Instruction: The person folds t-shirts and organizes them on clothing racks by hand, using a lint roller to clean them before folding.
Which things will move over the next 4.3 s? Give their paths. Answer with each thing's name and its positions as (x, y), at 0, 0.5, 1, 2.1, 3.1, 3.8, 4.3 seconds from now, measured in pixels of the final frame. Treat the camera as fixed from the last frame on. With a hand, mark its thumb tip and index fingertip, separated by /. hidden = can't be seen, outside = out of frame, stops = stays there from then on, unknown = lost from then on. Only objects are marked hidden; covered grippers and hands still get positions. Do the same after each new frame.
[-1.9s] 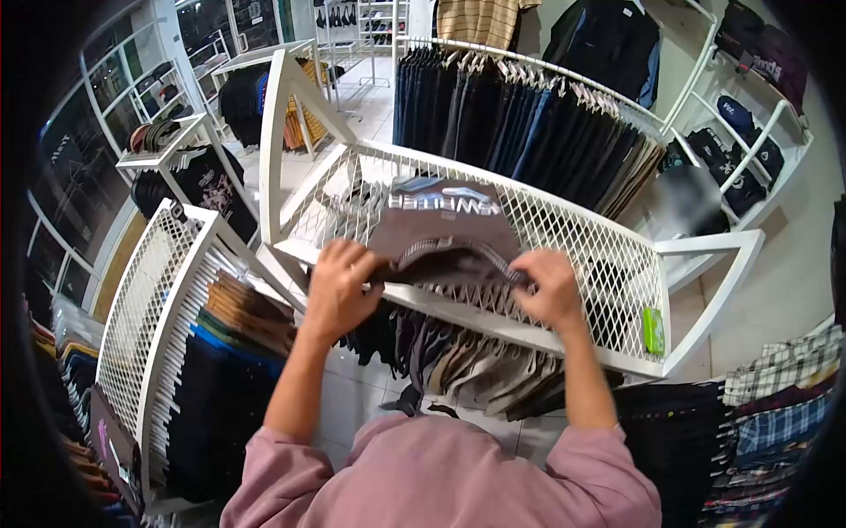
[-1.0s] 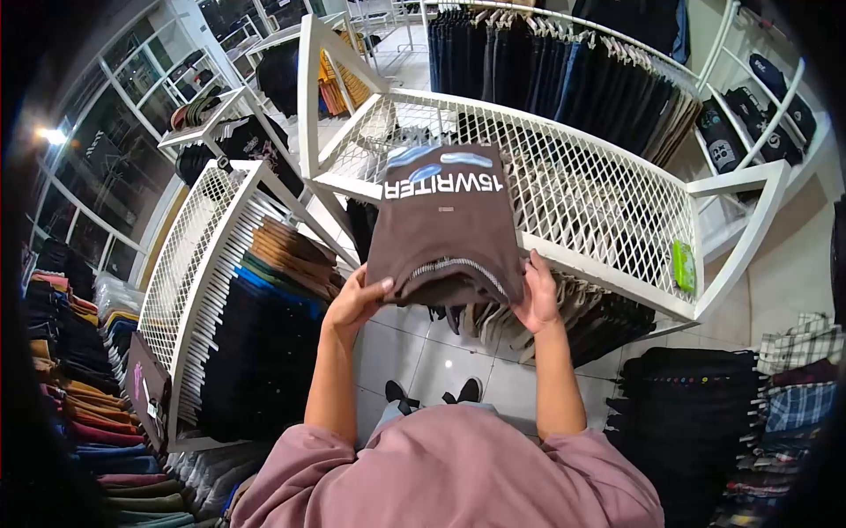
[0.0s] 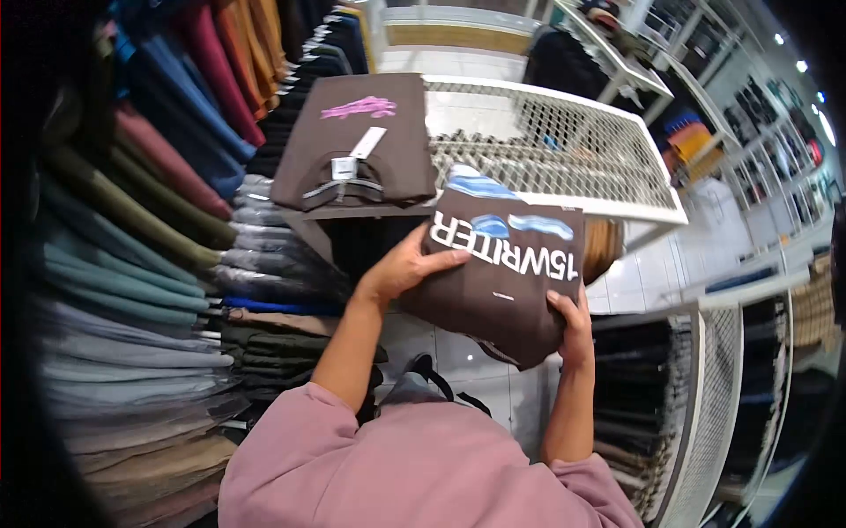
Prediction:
brown 15WRITER t-shirt: (500, 271) (348, 124) (344, 132) (360, 145) (368, 133) stops
left hand: (466, 257)/(460, 226) (308, 92)/(321, 101) (306, 135)/(303, 115) (348, 88)/(337, 76) (512, 305)/(514, 277) (603, 253)/(613, 241) (593, 244)/(608, 232)
right hand: (554, 294)/(557, 262) (399, 95)/(401, 98) (376, 134)/(408, 116) (371, 83)/(400, 71) (560, 288)/(570, 276) (612, 255)/(620, 250) (608, 236)/(618, 224)

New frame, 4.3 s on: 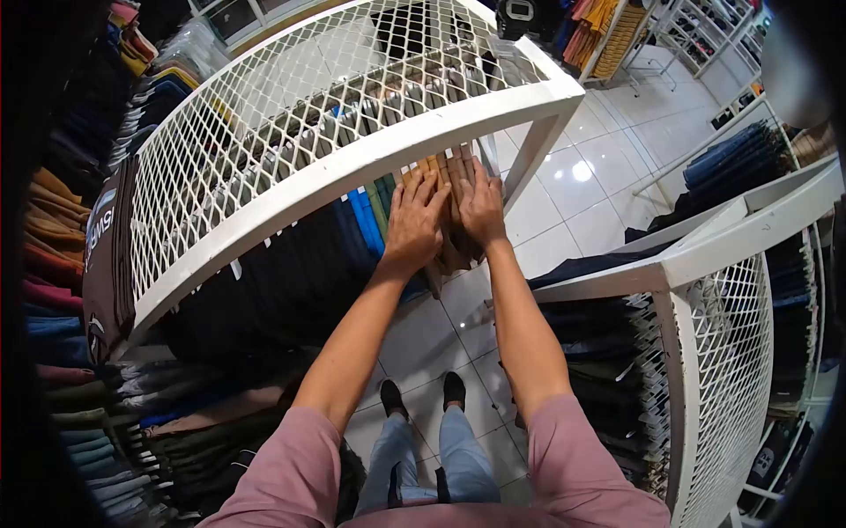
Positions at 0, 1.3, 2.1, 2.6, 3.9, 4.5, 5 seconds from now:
left hand: (431, 215)/(447, 183) (478, 191)/(477, 170) (479, 200)/(466, 176) (487, 198)/(450, 169) (487, 174)/(470, 170) (501, 172)/(486, 161) (505, 173)/(470, 158)
right hand: (462, 185)/(473, 158) (509, 183)/(516, 174) (479, 195)/(499, 183) (494, 197)/(507, 188) (496, 185)/(495, 180) (510, 182)/(511, 176) (515, 175)/(507, 168)

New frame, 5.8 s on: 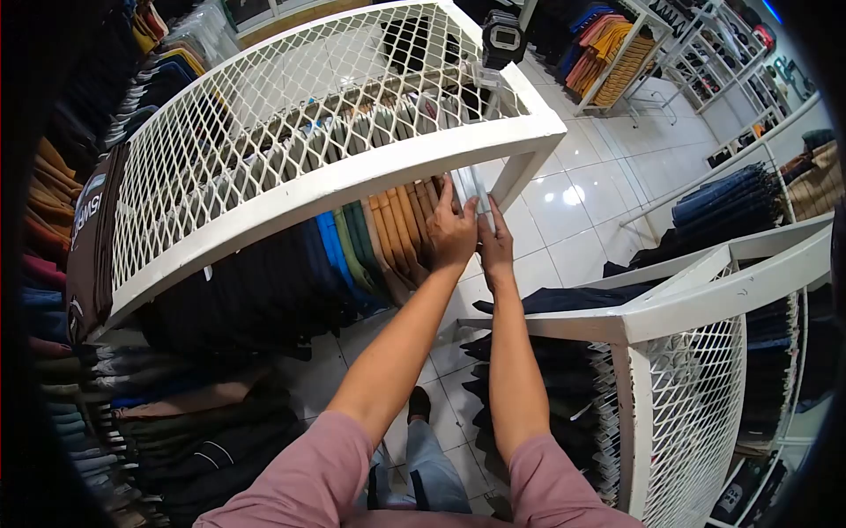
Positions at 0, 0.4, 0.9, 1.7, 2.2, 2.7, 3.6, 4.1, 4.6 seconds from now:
brown t-shirt with small chest print: (439, 187) (439, 187) (439, 187) (439, 187) (428, 236) (427, 217) (421, 281) (452, 457) hidden
white hanger with red label: hidden hidden hidden hidden hidden hidden (442, 201) (464, 297) outside
left hand: (475, 198)/(447, 175) (467, 204)/(444, 176) (471, 210)/(453, 187) (438, 223)/(444, 195) (437, 229)/(442, 204) (424, 227)/(428, 195) (412, 262)/(420, 222) (422, 363)/(423, 314) outside
right hand: (479, 216)/(481, 200) (484, 217)/(487, 207) (488, 218)/(491, 222) (453, 217)/(461, 210) (455, 219)/(457, 211) (428, 222)/(439, 203) (450, 299)/(461, 296) (480, 434)/(489, 428) outside

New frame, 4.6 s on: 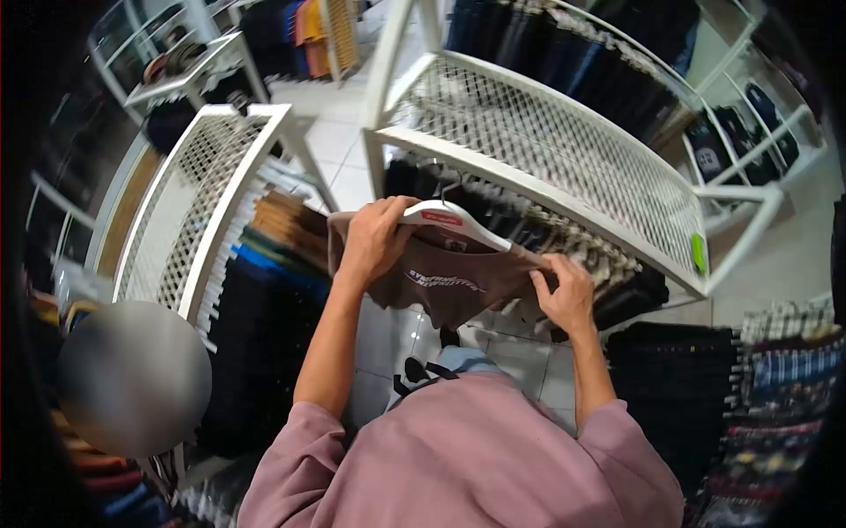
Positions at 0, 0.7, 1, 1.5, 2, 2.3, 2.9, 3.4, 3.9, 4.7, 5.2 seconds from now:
brown t-shirt with small chest print: (443, 280) (699, 292) (729, 276) (711, 267) (576, 343) (521, 374) (550, 412) (563, 449) (562, 451) (541, 421) (496, 391)
white hanger with red label: (443, 216) (656, 196) (650, 180) (578, 169) (441, 197) (442, 220) (488, 224) (503, 255) (480, 283) (458, 320) (452, 323)
green lint brush: (698, 253) (698, 253) (696, 248) (652, 221) (598, 246) (643, 286) (531, 312) (605, 309) (586, 295) (598, 278) (556, 270)
left hand: (414, 224)/(416, 205) (675, 215)/(668, 185) (666, 193)/(639, 173) (598, 170)/(571, 176) (460, 188)/(450, 196) (459, 215)/(451, 227) (508, 219)/(498, 229) (524, 256)/(506, 265) (508, 301)/(493, 284) (440, 321)/(492, 298) (432, 317)/(480, 306)
right hand: (536, 272)/(544, 261) (686, 263)/(698, 247) (695, 248)/(705, 243) (639, 232)/(671, 209) (574, 252)/(626, 231) (631, 280)/(665, 279) (513, 324)/(564, 305) (587, 316)/(637, 302) (563, 306)/(609, 285) (582, 287)/(618, 258) (545, 289)/(564, 250)

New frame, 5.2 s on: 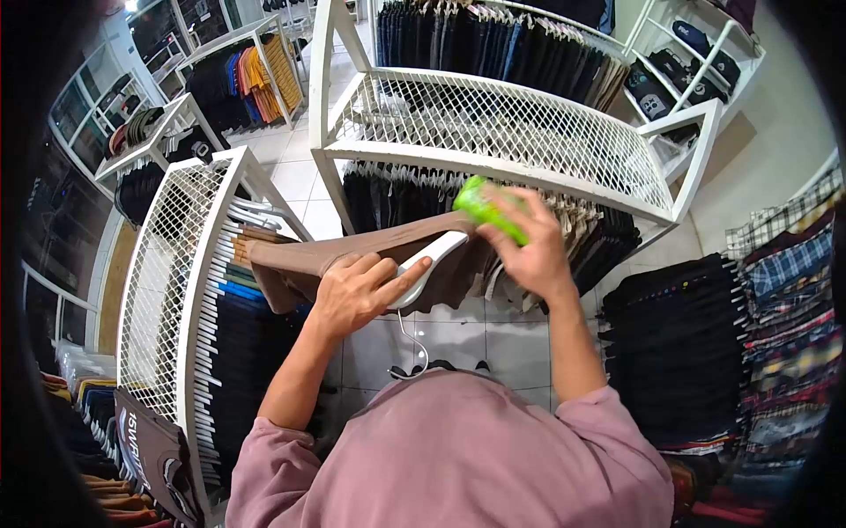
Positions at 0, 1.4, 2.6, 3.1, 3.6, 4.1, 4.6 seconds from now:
brown t-shirt with small chest print: (397, 257) (406, 281) (469, 275) (471, 299) (439, 328) (353, 334) (370, 326)
white hanger with red label: (410, 282) (395, 283) (430, 269) (429, 281) (374, 215) (270, 255) (284, 289)
green lint brush: (488, 210) (486, 219) (557, 211) (563, 202) (468, 255) (405, 330) (438, 174)
left hand: (392, 283)/(429, 259) (377, 291)/(411, 267) (413, 283)/(454, 248) (438, 292)/(447, 263) (387, 218)/(319, 211) (284, 253)/(280, 258) (287, 275)/(304, 281)
right hand: (484, 230)/(488, 189) (479, 236)/(485, 198) (547, 219)/(568, 194) (567, 207)/(571, 181) (466, 300)/(444, 262) (411, 343)/(395, 315) (423, 185)/(448, 156)

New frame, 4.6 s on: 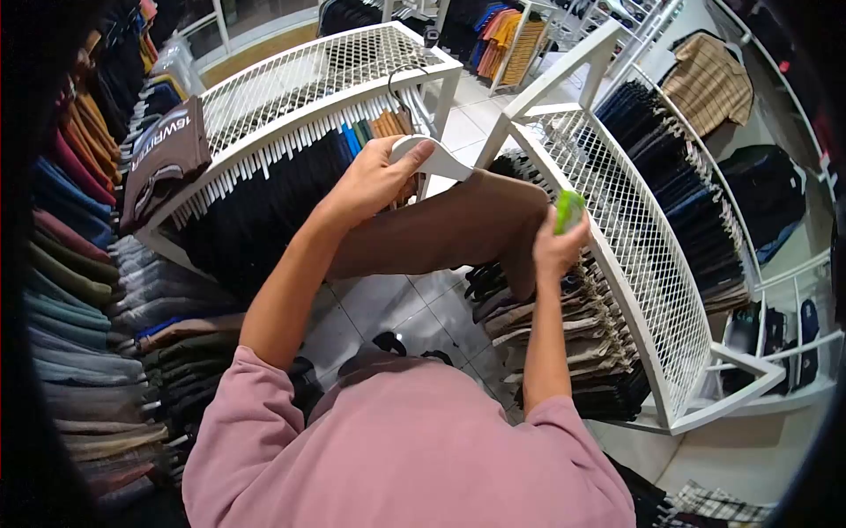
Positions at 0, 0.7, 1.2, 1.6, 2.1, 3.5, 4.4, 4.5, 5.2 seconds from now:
brown t-shirt with small chest print: (436, 235) (448, 259) (458, 260) (467, 259) (437, 228) (413, 205) (452, 264) (470, 266) (601, 372)
white hanger with red label: (416, 150) (461, 169) (478, 194) (464, 220) (468, 260) (443, 244) (457, 181) (466, 183) (624, 316)
green lint brush: (568, 213) (571, 240) (560, 242) (578, 252) (552, 241) (537, 219) (565, 252) (611, 278) (670, 400)
left hand: (433, 142)/(430, 164) (476, 166)/(472, 182) (494, 207)/(483, 203) (467, 237)/(486, 221) (453, 256)/(494, 241) (435, 241)/(470, 227) (478, 176)/(464, 201) (487, 184)/(472, 207) (632, 335)/(610, 334)
right hand: (553, 208)/(586, 209) (547, 239)/(594, 230) (546, 246)/(593, 228) (562, 257)/(599, 235) (536, 255)/(570, 222) (525, 229)/(545, 202) (542, 251)/(595, 242) (594, 271)/(631, 278) (664, 398)/(683, 406)

